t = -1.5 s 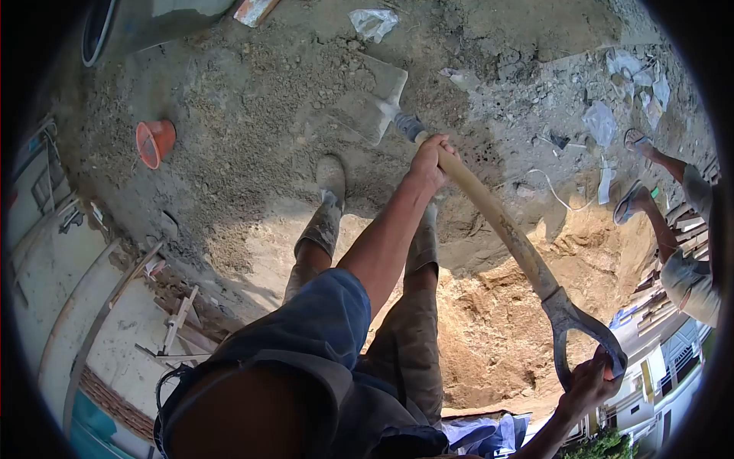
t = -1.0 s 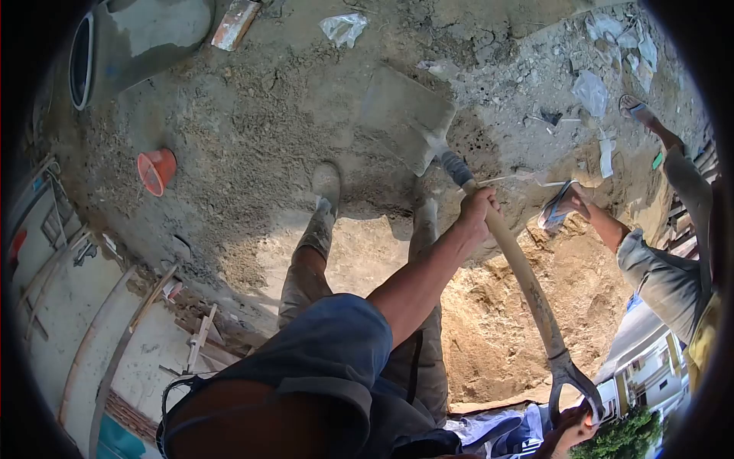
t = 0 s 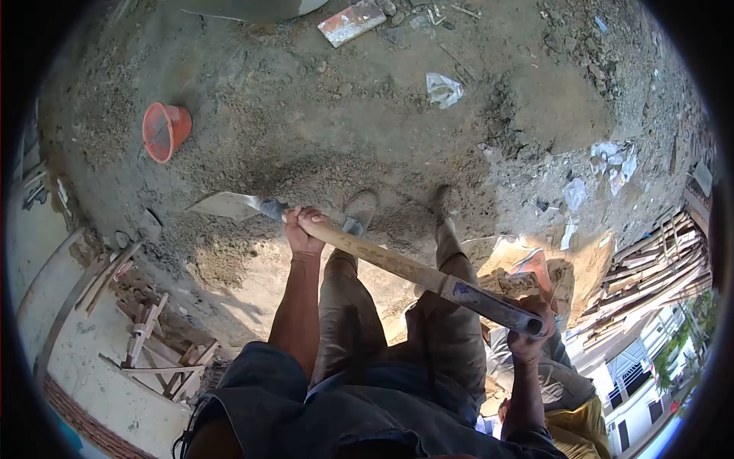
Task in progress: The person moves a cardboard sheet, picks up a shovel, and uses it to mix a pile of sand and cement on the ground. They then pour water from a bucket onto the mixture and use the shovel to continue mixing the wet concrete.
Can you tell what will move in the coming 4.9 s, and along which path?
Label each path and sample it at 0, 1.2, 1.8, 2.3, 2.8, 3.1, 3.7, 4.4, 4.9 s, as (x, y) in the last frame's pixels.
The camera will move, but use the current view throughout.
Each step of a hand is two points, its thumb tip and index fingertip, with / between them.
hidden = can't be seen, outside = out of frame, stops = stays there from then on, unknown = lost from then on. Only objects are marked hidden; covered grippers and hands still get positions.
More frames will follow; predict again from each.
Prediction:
wooden-handled shovel: (350, 243) (510, 117) (453, 149) (506, 124) (483, 141) (506, 168) (449, 133) (441, 110) (298, 126)
left hand: (298, 204)/(297, 214) (476, 91)/(473, 95) (405, 128)/(403, 137) (477, 94)/(475, 97) (448, 108)/(445, 114) (487, 138)/(484, 142) (411, 103)/(410, 109) (412, 86)/(412, 89) (267, 131)/(268, 137)
right hand: (515, 304)/(527, 306) (668, 196)/(668, 202) (630, 221)/(628, 227) (661, 221)/(659, 229) (638, 253)/(638, 257) (638, 282)/(639, 287) (614, 225)/(613, 233) (634, 186)/(635, 201) (472, 72)/(484, 71)

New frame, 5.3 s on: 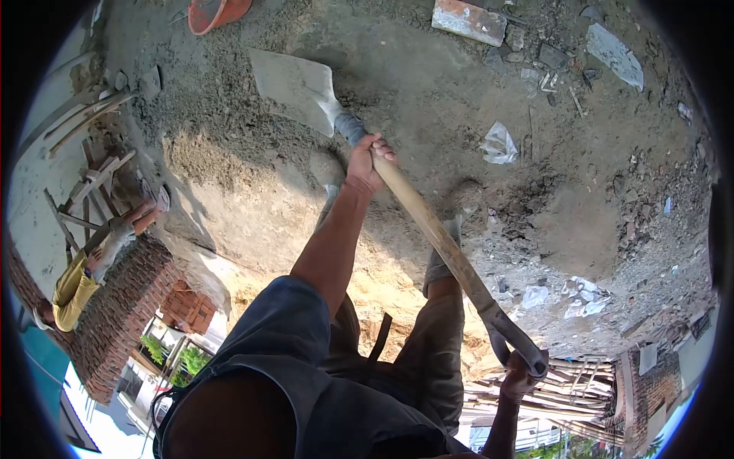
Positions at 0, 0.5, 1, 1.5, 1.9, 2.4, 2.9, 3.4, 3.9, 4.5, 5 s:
wooden-handled shovel: (405, 193) (459, 220) (252, 173) (298, 208) (472, 317) (405, 294) (299, 254) (399, 276) (242, 229) (231, 201) (447, 198)
left hand: (379, 134)/(375, 141) (447, 173)/(444, 177) (249, 132)/(248, 134) (275, 157)/(273, 163) (478, 285)/(473, 286) (410, 253)/(406, 256) (286, 194)/(283, 201) (394, 231)/(392, 235) (230, 185)/(230, 192) (215, 153)/(215, 159) (443, 142)/(438, 147)
right hand: (524, 355)/(524, 356) (564, 389)/(548, 401) (366, 298)/(374, 309) (426, 346)/(428, 349) (497, 446)/(485, 451) (446, 434)/(436, 441) (376, 381)/(385, 380) (463, 398)/(455, 401) (331, 365)/(341, 367) (367, 348)/(377, 351) (533, 410)/(525, 405)

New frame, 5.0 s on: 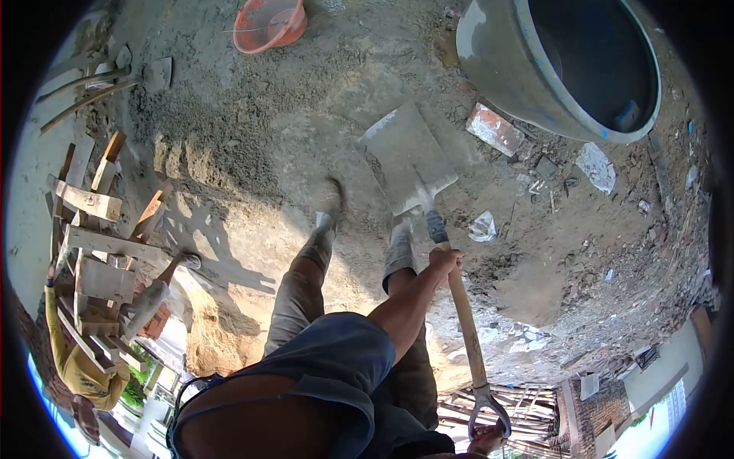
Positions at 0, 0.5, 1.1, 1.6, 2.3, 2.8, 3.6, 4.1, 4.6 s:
wooden-handled shovel: (458, 287) (356, 162) (411, 232) (427, 244) (418, 267) (440, 252) hidden hidden hidden
left hand: (461, 246)/(456, 249) (350, 124)/(349, 130) (405, 183)/(402, 189) (436, 209)/(432, 210) (430, 232)/(425, 232) (438, 227)/(434, 228) outside outside (285, 0)/(294, 4)
right hand: (502, 416)/(496, 413) (488, 311)/(485, 315) (505, 394)/(499, 393) (459, 405)/(446, 413) (443, 416)/(434, 422) (471, 452)/outside unknown

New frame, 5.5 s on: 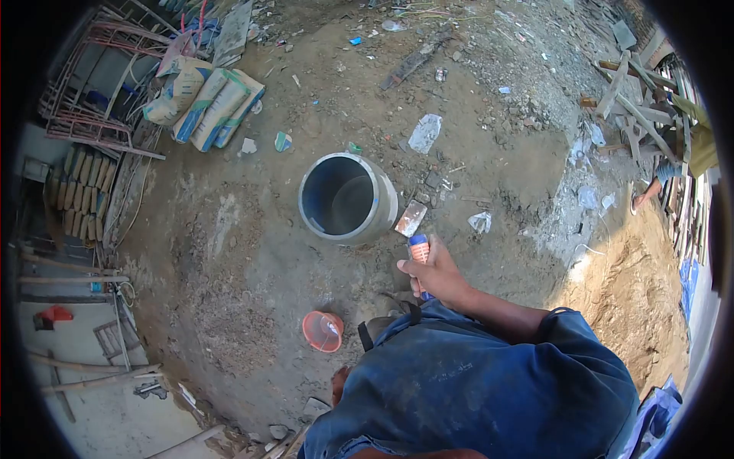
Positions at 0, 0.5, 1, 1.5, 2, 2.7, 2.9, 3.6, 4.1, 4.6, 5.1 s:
wooden-handled shovel: (417, 255) (392, 292) (373, 299) (370, 299) (356, 311) (336, 327) (343, 334) (437, 263) (492, 286) (429, 283) (426, 277)
left hand: (344, 365)/(345, 360) (350, 359)/(351, 353) (332, 347)/(334, 345) (332, 347)/(335, 342) (332, 356)/(331, 353) (327, 359)/(329, 356) (340, 352)/(342, 349) (442, 273)/(454, 274) (475, 273)/(476, 276) (414, 270)/(414, 273) (406, 269)/(408, 272)
right hand: (403, 261)/(418, 248) (384, 306)/(398, 283) (361, 316)/(379, 288) (356, 316)/(372, 293) unknown

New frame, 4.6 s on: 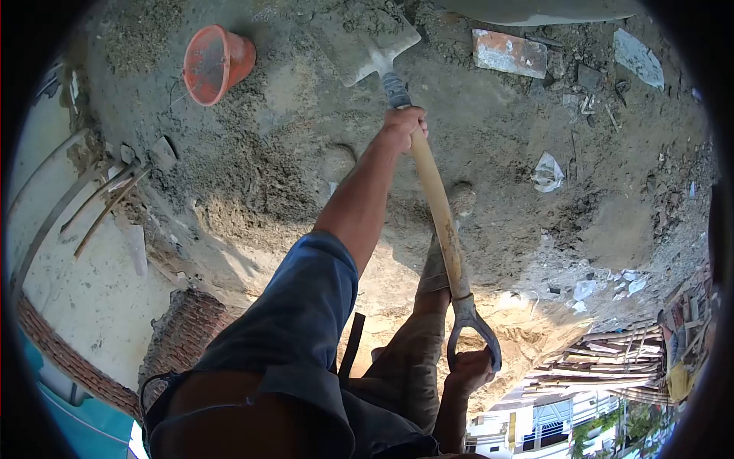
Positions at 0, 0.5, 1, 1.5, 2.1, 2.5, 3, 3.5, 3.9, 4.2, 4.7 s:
wooden-handled shovel: (425, 166) (437, 167) (392, 263) (434, 228) (368, 161) (325, 248) (158, 276) (123, 278) (122, 280) (124, 283) hidden
left hand: (427, 112)/(424, 116) (421, 100)/(418, 107) (348, 193)/(350, 200) (433, 169)/(429, 173) (365, 102)/(364, 107) (303, 186)/(303, 195) (179, 233)/(181, 238) (117, 251)/(119, 242) (121, 257)/(126, 240) (122, 257)/(129, 239) (132, 263)/(131, 257)
right hand: (486, 353)/(479, 359) (530, 356)/(518, 369) (506, 394)/(507, 390) (495, 401)/(485, 416) (474, 347)/(468, 369) (462, 430)/(470, 422) (233, 451)/(208, 438) (114, 131)/(121, 115) (179, 90)/(176, 79) (144, 93)/(156, 85) unknown

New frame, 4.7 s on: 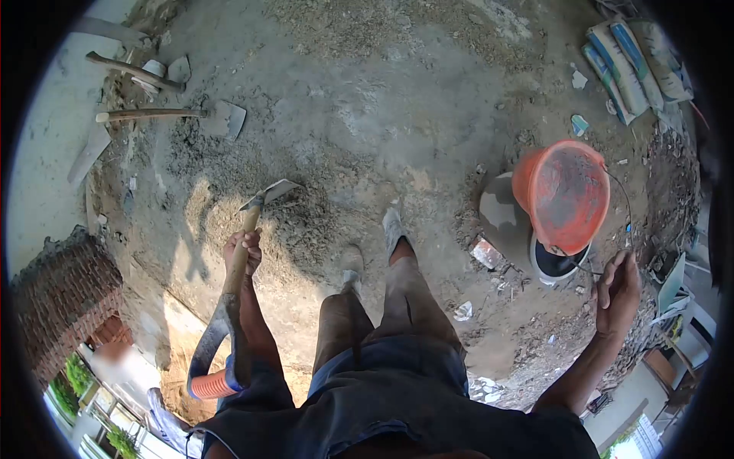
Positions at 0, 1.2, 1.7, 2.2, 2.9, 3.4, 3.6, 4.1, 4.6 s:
wooden-handled shovel: hidden (409, 254) (412, 237) (459, 284) (376, 214) (395, 231) (423, 239) (456, 223) (358, 113)
left hand: (240, 229)/(254, 227) (389, 223)/(387, 225) (391, 212)/(392, 216) (453, 261)/(449, 261) (344, 190)/(344, 193) (364, 198)/(365, 203) (412, 208)/(410, 211) (445, 198)/(442, 201) (340, 110)/(340, 112)
right hand: (631, 250)/(615, 253) (481, 331)/(481, 319) (487, 308)/(487, 314) (525, 373)/(520, 379) (468, 288)/(475, 292) (474, 311)/(482, 312) (488, 331)/(488, 334) (539, 309)/(535, 313) (466, 120)/(468, 128)

